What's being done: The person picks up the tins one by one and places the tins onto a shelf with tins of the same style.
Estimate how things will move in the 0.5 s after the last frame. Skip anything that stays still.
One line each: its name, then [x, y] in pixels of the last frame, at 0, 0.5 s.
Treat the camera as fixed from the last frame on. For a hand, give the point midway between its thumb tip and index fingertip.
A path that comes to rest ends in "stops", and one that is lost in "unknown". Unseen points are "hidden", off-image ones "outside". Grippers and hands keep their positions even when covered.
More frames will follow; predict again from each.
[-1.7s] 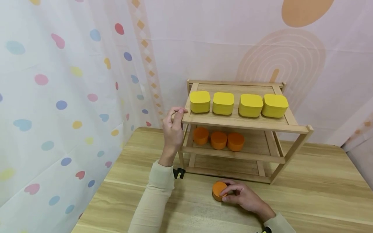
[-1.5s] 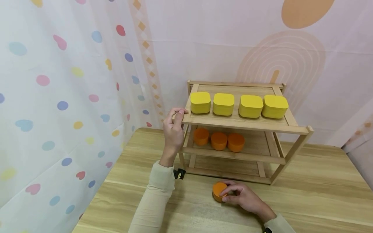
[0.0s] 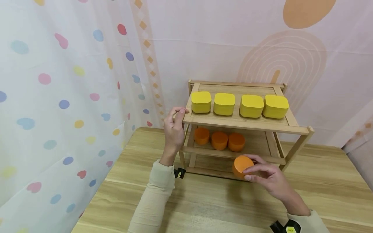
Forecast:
round orange tin: [243, 166] [254, 153]
right hand: [236, 175] [247, 161]

